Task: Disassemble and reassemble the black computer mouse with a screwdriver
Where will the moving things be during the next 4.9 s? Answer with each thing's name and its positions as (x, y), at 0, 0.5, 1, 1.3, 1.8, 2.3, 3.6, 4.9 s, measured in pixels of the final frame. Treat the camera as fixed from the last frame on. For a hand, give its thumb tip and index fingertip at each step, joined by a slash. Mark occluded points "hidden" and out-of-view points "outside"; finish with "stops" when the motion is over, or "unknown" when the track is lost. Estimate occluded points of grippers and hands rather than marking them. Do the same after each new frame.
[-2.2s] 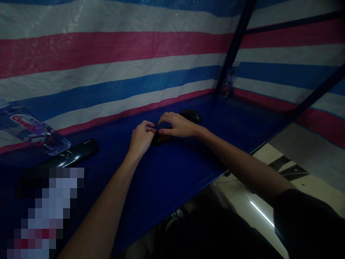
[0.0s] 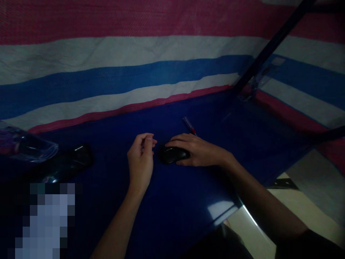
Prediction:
black mouse top shell: (175, 154) (171, 146) (167, 149) (169, 150) (169, 148) (171, 150) (173, 152) (182, 149)
black mouse base: (174, 161) hidden hidden hidden hidden hidden (172, 141) hidden
left hand: (150, 134)/(154, 135) (159, 129)/(165, 132) (155, 134)/(159, 138) (155, 134)/(160, 138) (156, 136)/(161, 141) (158, 137)/(163, 139) (155, 134)/(163, 138) (189, 156)/(178, 135)
right hand: (178, 163)/(165, 146) (170, 161)/(159, 137) (165, 166)/(156, 140) (166, 166)/(158, 142) (168, 152)/(160, 137) (175, 131)/(172, 138) (176, 124)/(169, 137) (177, 126)/(172, 130)

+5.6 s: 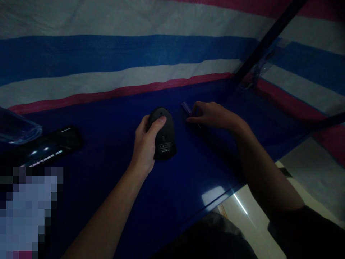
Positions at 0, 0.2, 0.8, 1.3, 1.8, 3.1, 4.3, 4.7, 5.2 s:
black mouse base: (162, 134) (165, 140) (165, 140) (166, 142) (169, 150) (170, 152) (173, 153) (178, 153) (175, 151)
clear-handled screwdriver: (188, 110) (188, 110) (188, 110) (188, 110) (188, 110) (188, 110) (191, 101) (193, 101) (180, 97)
left hand: (164, 117)/(163, 116) (164, 117)/(164, 120) (165, 117)/(164, 121) (166, 117)/(164, 120) (161, 119)/(167, 120) (172, 122)/(172, 124) (171, 126)/(176, 125) (177, 127)/(180, 128) (172, 122)/(174, 127)
right hand: (186, 122)/(192, 115) (194, 133)/(198, 127) (198, 132)/(204, 136) (200, 136)/(208, 141) (164, 126)/(166, 127) (178, 100)/(181, 101) (201, 81)/(197, 83) (186, 95)/(185, 85) (167, 116)/(169, 105)

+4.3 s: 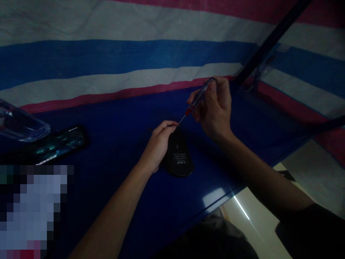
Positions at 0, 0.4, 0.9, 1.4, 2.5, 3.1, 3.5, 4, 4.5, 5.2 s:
clear-handled screwdriver: (196, 101) (199, 101) (186, 97) (195, 100) (189, 96) (194, 99) (197, 102) (196, 96) (201, 96) (187, 123)
right hand: (206, 83)/(202, 85) (193, 95)/(191, 86) (173, 116)/(174, 105) (172, 125)/(176, 125) (173, 123)/(175, 125) (172, 124)/(177, 127) (172, 125)/(174, 129) (170, 119)/(180, 126) (173, 112)/(184, 121) (179, 119)/(176, 120)

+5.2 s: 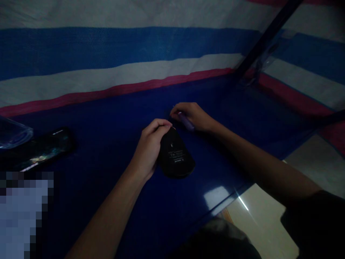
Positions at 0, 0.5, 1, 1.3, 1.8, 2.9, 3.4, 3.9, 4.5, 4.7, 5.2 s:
black mouse top shell: hidden hidden (164, 123) (160, 111) (162, 123) (163, 119) (190, 96) (200, 103) stops
black mouse base: (175, 153) (160, 137) (157, 126) (154, 115) (158, 135) (156, 132) (170, 135) (174, 155) (174, 147) stops
small mouse circuit board: hidden hidden hidden hidden hidden hidden (165, 134) (164, 141) (168, 114) (167, 120) (173, 119)
left hand: (171, 124)/(171, 126) (148, 116)/(144, 108) (151, 114)/(159, 111) (162, 109)/(172, 103) (134, 110)/(154, 109) (139, 112)/(154, 111) (155, 117)/(156, 117) (157, 127)/(159, 123) (159, 115)/(164, 111) (172, 119)/(165, 113) (177, 126)/(174, 113)
right hand: (175, 116)/(172, 118) (180, 113)/(171, 114) (162, 146)/(153, 98) (166, 123)/(153, 92) (160, 143)/(144, 115) (160, 132)/(151, 111) (185, 100)/(184, 91) (155, 150)/(157, 135) (166, 115)/(165, 114) (166, 111)/(167, 113) (170, 107)/(169, 110)

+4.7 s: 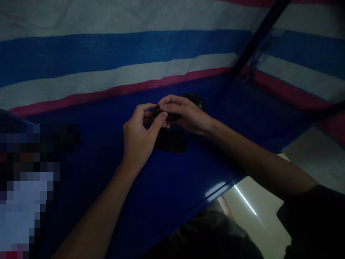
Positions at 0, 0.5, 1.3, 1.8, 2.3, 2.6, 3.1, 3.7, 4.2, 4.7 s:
left hand: (165, 112)/(159, 107) (170, 118)/(167, 106) (157, 109)/(153, 103) (167, 117)/(160, 106) (168, 120)/(159, 103) (157, 110)/(156, 120) (161, 114)/(155, 107) (164, 115)/(157, 109) (165, 116)/(161, 108) (160, 112)/(155, 104)
right hand: (159, 104)/(161, 107) (164, 101)/(163, 104) (163, 96)/(160, 106) (164, 94)/(166, 114) (163, 99)/(168, 114) (160, 109)/(160, 110) (162, 104)/(159, 103) (165, 94)/(163, 103) (164, 103)/(163, 107) (161, 109)/(163, 113)

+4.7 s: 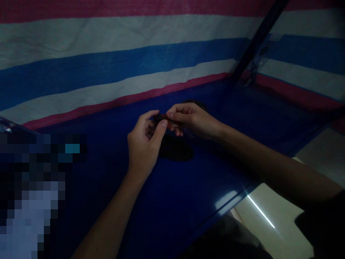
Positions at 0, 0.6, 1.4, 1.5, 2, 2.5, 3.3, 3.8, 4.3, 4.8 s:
black mouse top shell: (196, 104) (196, 104) (196, 104) (196, 104) (192, 105) (166, 134) (159, 146) (154, 128) (169, 126) (138, 125)
black mouse base: (174, 148) (174, 148) (174, 148) (174, 148) (174, 148) (174, 148) (174, 148) (161, 140) (153, 133) (145, 127)
small mouse circuit board: (165, 121) (163, 132) (161, 143) (162, 144) (164, 147) (164, 147) hidden hidden hidden hidden
clear-handled screwdriver: hidden hidden (174, 116) (174, 116) (174, 116) (174, 116) (174, 116) (177, 120) (180, 123) (183, 126)
left hand: (164, 121)/(159, 112) (125, 111)/(130, 112) (141, 117)/(144, 116) (141, 117)/(144, 116) (137, 117)/(139, 115) (124, 115)/(126, 113) (134, 114)/(137, 112) (143, 113)/(150, 117) (183, 132)/(172, 113) (139, 114)/(142, 109)
right hand: (165, 117)/(167, 121) (161, 136)/(155, 129) (161, 148)/(157, 143) (161, 148)/(157, 143) (185, 105)/(186, 98) (168, 141)/(159, 123) (160, 159)/(152, 142) (156, 115)/(153, 111) (167, 103)/(165, 108) (174, 121)/(179, 120)

